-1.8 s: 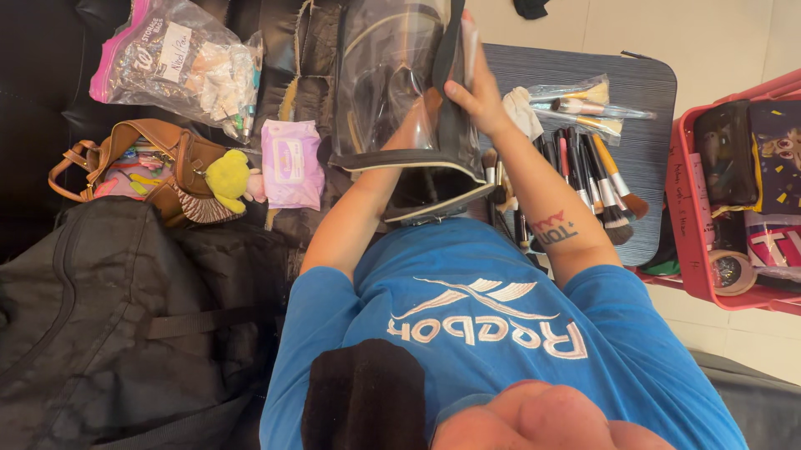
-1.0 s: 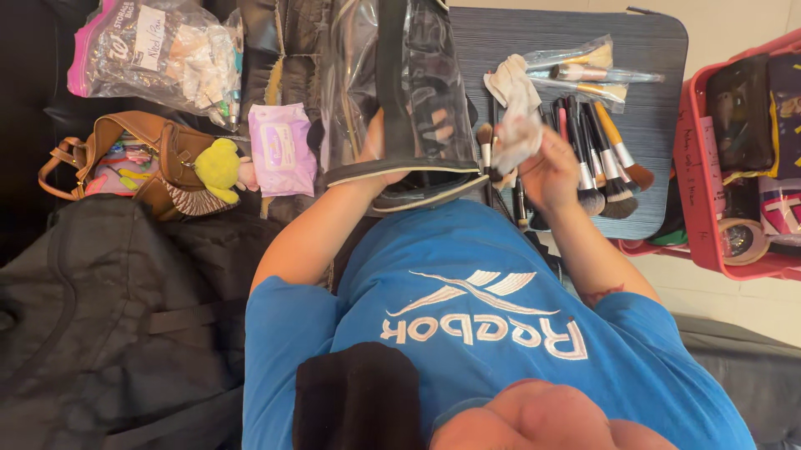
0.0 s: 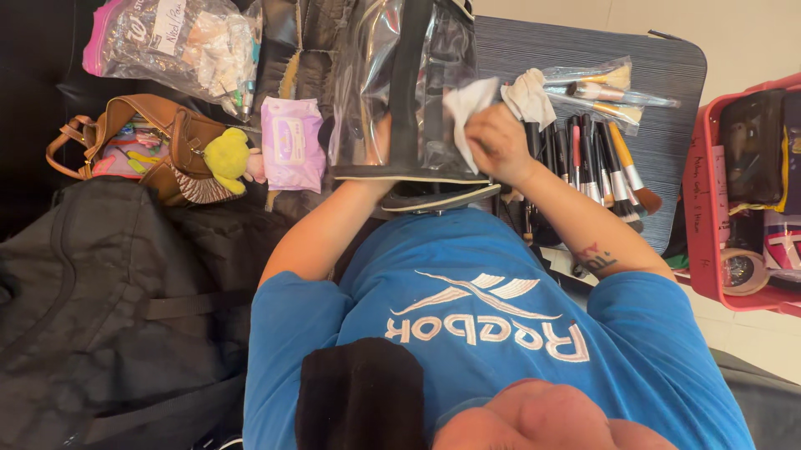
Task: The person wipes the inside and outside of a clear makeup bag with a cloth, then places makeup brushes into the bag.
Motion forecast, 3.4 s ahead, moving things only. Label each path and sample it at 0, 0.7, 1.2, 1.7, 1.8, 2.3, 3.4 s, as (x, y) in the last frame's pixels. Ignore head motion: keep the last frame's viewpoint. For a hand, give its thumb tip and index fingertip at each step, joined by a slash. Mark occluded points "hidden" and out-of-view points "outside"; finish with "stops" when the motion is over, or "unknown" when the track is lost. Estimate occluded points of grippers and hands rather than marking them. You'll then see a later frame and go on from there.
clear makeup bag with black trim: (407, 103) (405, 104) (398, 97) (399, 91) (393, 91) (395, 95) (442, 75)
white wiping cloth: (469, 112) (443, 2) (407, 48) (422, 1) (452, 5) (496, 142) (572, 23)
left hand: (396, 91)/(429, 84) (363, 55)/(428, 31) (362, 45)/(427, 28) (352, 46)/(421, 20) (347, 49)/(416, 22) (345, 51)/(410, 25) unknown
right hand: (462, 138)/(466, 125) (412, 77)/(411, 41) (421, 104)/(409, 76) (434, 59)/(425, 14) (446, 63)/(446, 16) (499, 178)/(490, 162) (567, 11)/outside

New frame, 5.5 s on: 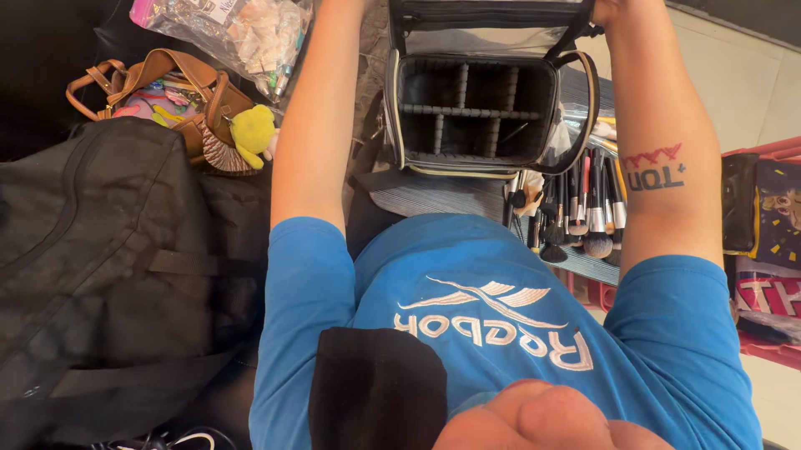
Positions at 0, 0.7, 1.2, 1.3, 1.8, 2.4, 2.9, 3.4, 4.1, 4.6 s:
clear makeup bag with black trim: hidden (466, 66) (480, 72) (484, 69) (479, 74) (468, 75) (464, 81) (481, 125) (478, 123) (482, 117)
white wiping cloth: hidden (513, 23) hidden hidden hidden outside outside (536, 217) (506, 142) (513, 131)

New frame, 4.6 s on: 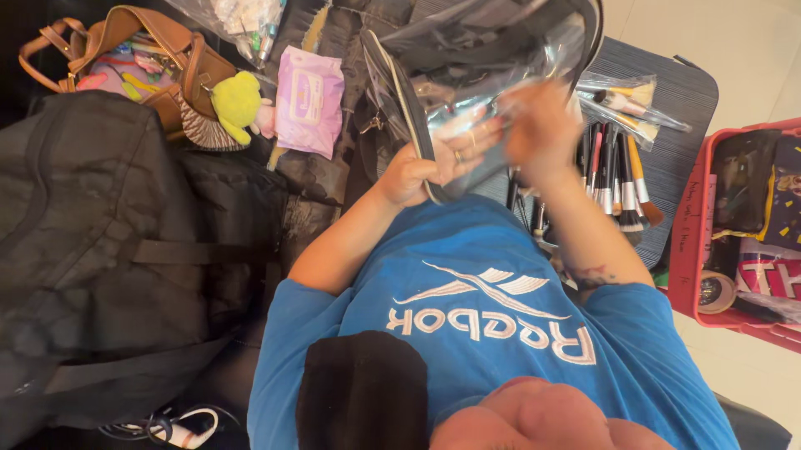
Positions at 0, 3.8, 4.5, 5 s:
clear makeup bag with black trim: (478, 87) (463, 40) stops
white wiping cloth: (511, 103) outside stops
left hand: (438, 185)/(487, 116) outside outside outside
right hand: (504, 109)/(506, 102) outside outside outside

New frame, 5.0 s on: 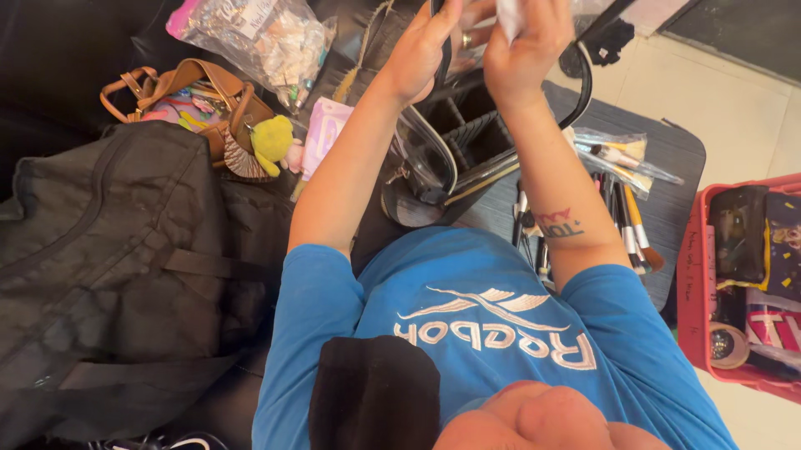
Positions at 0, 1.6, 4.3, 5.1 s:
clear makeup bag with black trim: (476, 98) (480, 100) (448, 105) (460, 110)
white wiping cloth: (509, 18) (623, 30) hidden (466, 23)
left hand: (448, 1)/outside outside (381, 26)/(416, 10) (406, 38)/(427, 1)
right hand: (497, 26)/(501, 0) outside/(636, 4) unknown

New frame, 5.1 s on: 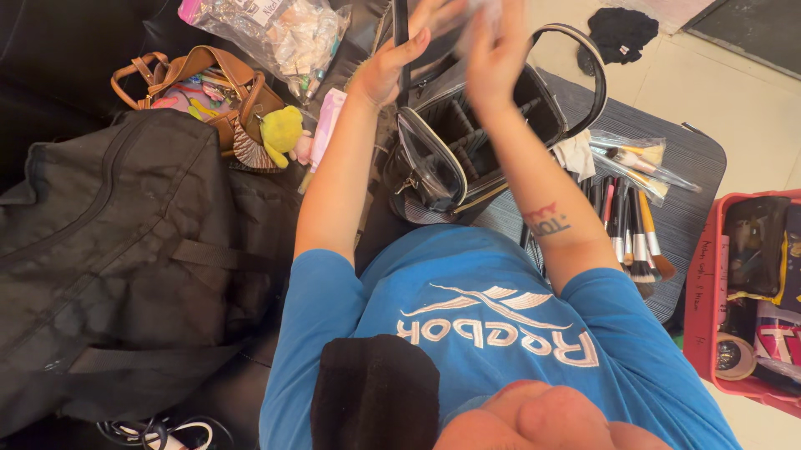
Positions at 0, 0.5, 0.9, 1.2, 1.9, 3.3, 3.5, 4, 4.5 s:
clear makeup bag with black trim: (473, 110) (475, 114) (522, 129) (501, 149) (486, 157) (487, 151) (493, 141) (523, 142) (466, 134)
white wiping cloth: (483, 20) (516, 48) (544, 72) (569, 93) (563, 103) (533, 128) (497, 158) (593, 110) (510, 132)
left hand: (421, 35)/outside (417, 37)/(425, 5) (449, 130)/(448, 123) (470, 172)/(460, 178) (457, 227)/(453, 224) (478, 106)/(467, 111) (459, 79)/(447, 93) (441, 173)/(467, 84) (385, 65)/(369, 49)

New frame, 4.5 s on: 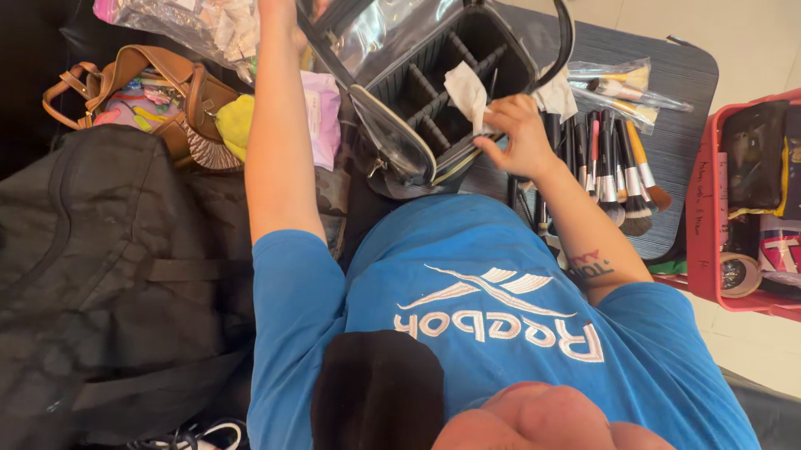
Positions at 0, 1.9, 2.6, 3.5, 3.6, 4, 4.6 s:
clear makeup bag with black trim: (432, 85) (453, 85) (436, 96) (427, 107) (434, 106) (427, 108) (436, 98)
white wiping cloth: (467, 95) (583, 87) (563, 98) stops
black makeup brush with fluffy grey head: (607, 175) (607, 175) (597, 164) (455, 82) (438, 73) stops
left hand: (327, 14)/outside (478, 185)/(486, 169) (476, 168)/(481, 157) (461, 175)/(466, 164) (464, 173)/(467, 163) (485, 164)/(495, 123) (484, 169)/(494, 139)
right hand: (478, 141)/(485, 120) (595, 92)/(606, 88) (612, 202)/(624, 187) (482, 69)/(480, 66) (583, 90)/(588, 86) (570, 187)/(594, 178) (593, 193)/(610, 185)

